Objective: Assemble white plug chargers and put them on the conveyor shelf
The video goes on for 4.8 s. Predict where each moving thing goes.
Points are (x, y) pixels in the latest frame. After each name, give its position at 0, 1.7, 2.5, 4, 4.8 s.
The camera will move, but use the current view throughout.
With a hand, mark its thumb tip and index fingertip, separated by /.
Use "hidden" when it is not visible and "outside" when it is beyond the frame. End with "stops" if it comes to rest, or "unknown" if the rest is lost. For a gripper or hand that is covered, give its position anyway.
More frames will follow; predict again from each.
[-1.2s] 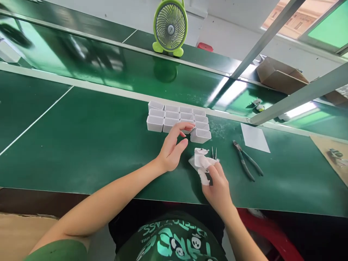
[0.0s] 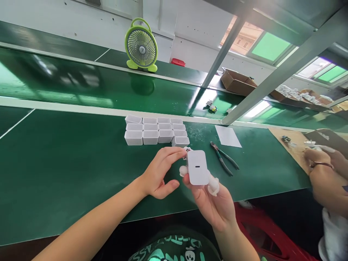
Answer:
white plug charger: (197, 167) (191, 170) (156, 91) (91, 87) (91, 87)
white charger shell: (166, 136) (166, 136) (166, 136) (161, 144) (167, 147)
circuit board with white plug cap: (210, 107) (210, 107) (210, 107) (160, 93) (218, 125)
circuit board with white plug cap: hidden (204, 108) (204, 108) hidden (194, 125)
left hand: (179, 186)/(188, 153) (177, 196)/(188, 156) (169, 150)/(168, 139) (167, 151)/(165, 150) (173, 154)/(168, 138)
right hand: (206, 173)/(195, 163) (197, 178)/(187, 169) (163, 103)/(166, 100) (166, 106)/(168, 104) (204, 131)/(202, 133)

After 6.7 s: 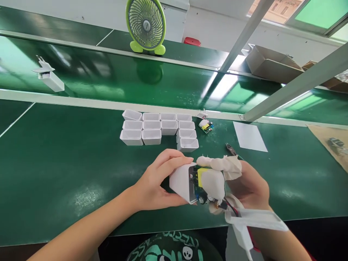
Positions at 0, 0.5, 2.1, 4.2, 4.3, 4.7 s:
white charger shell: (184, 183) (179, 177) (180, 179) (181, 182) (181, 183) (186, 184)
circuit board with white plug cap: (209, 186) (215, 179) (206, 183) hidden (196, 181) (190, 184)
left hand: (193, 201)/(194, 161) (186, 193)/(184, 160) (196, 197)/(189, 164) (197, 199)/(193, 168) (198, 200)/(193, 167) (196, 217)/(194, 168)
right hand: (212, 210)/(220, 164) (215, 203)/(221, 155) (210, 208)/(220, 162) unknown

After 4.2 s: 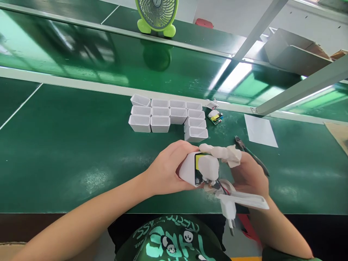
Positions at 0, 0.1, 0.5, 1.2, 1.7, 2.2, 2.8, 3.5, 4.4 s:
white charger shell: (190, 169) (191, 169) (195, 171) (199, 174) (201, 171) (201, 168) (200, 168) (198, 167) (190, 172)
circuit board with white plug cap: hidden (205, 169) (199, 171) (200, 173) (202, 171) (201, 166) (197, 165) (197, 162) (189, 167)
left hand: (206, 185)/(204, 155) (206, 187)/(204, 155) (205, 201)/(204, 156) (194, 165)/(198, 162) (188, 163)/(203, 161) (192, 170)/(203, 167) (196, 176)/(194, 171) (198, 175)/(204, 154) (180, 149)/(188, 130)

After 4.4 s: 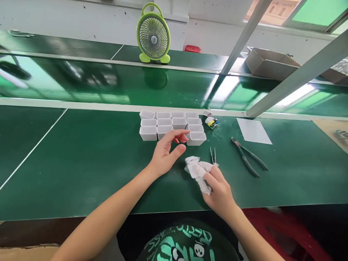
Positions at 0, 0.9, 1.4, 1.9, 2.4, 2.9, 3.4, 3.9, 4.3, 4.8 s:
white charger shell: (196, 170) (200, 165) (201, 166) (209, 168) (211, 173) (197, 168) (199, 168) (207, 167) stops
circuit board with white plug cap: (194, 167) (200, 163) (201, 163) (221, 152) (208, 160) (197, 167) (197, 167) (205, 167) (205, 170) (205, 171)
metal tweezers: (214, 157) (214, 157) (214, 157) (214, 157) (214, 157) (214, 157) (218, 170) (242, 187) (247, 200) (249, 201)
left hand: (185, 146)/(190, 132) (199, 173)/(206, 154) (194, 163)/(199, 138) (196, 181)/(199, 142) (198, 194)/(205, 156) (201, 181)/(204, 155) (197, 175)/(196, 164) (203, 174)/(202, 168) (204, 176)/(201, 170) (204, 176)/(201, 171)
right hand: (203, 179)/(198, 178) (205, 177)/(207, 162) (208, 178)/(205, 169) (216, 172)/(216, 161) (217, 173)/(203, 164) (214, 174)/(210, 167) (228, 168)/(216, 169) (229, 188)/(243, 187) (227, 185)/(241, 188) unknown

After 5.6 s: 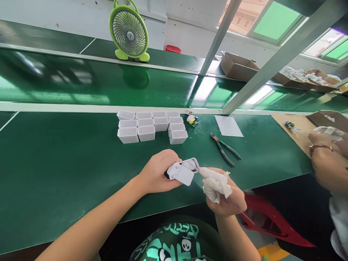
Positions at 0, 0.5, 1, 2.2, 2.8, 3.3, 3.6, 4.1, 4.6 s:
circuit board with white plug cap: (186, 168) (186, 169) (186, 170) (188, 170) (182, 167) (181, 168) (189, 167) (185, 165) (181, 163)
metal tweezers: (223, 191) (224, 191) (223, 191) (239, 190) (206, 151) stops
left hand: (186, 174)/(183, 169) (185, 175)/(184, 169) (186, 177)/(185, 170) (184, 175)/(187, 167) (179, 171)/(184, 165) (181, 173)/(184, 163) (187, 172)/(188, 161) (186, 175)/(192, 178) (178, 165)/(183, 166)
right hand: (206, 183)/(208, 181) (206, 183)/(210, 182) (208, 185)/(207, 185) (217, 174)/(223, 175) (196, 183)/(188, 166) (192, 185)/(184, 166) (194, 182)/(196, 155) (187, 179)/(181, 156) (189, 169)/(175, 164)

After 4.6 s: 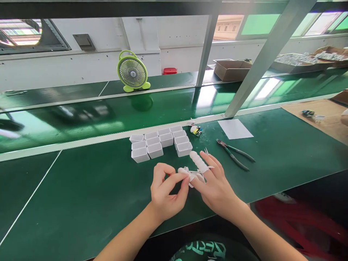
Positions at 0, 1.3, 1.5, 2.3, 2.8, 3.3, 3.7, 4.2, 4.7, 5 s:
white charger shell: (191, 178) (182, 189) (183, 191) (191, 183) (202, 175) (217, 165) (205, 141) (196, 109) (184, 111) (184, 111)
circuit board with white plug cap: (188, 174) (186, 181) (185, 182) (189, 179) (198, 176) (207, 169) (204, 138) (195, 104) (183, 106) (183, 106)
white charger shell: (184, 149) (184, 149) (184, 149) (184, 149) (184, 149) (184, 149) (184, 149) (184, 149) (180, 163) (183, 162)
left hand: (184, 176)/(188, 176) (189, 186)/(193, 187) (192, 190)/(195, 190) (186, 185)/(179, 169) (192, 188)/(193, 168) (184, 182)/(183, 158) (174, 160)/(173, 150) (184, 168)/(187, 151) (185, 169)/(181, 166) (188, 171)/(180, 153)
right hand: (198, 179)/(184, 175) (200, 179)/(180, 167) (196, 191)/(182, 168) (207, 183)/(190, 168) (204, 182)/(199, 162) (212, 182)/(206, 165) (207, 152)/(207, 133) (195, 108)/(197, 104) (197, 132)/(198, 127) (202, 129)/(194, 125)

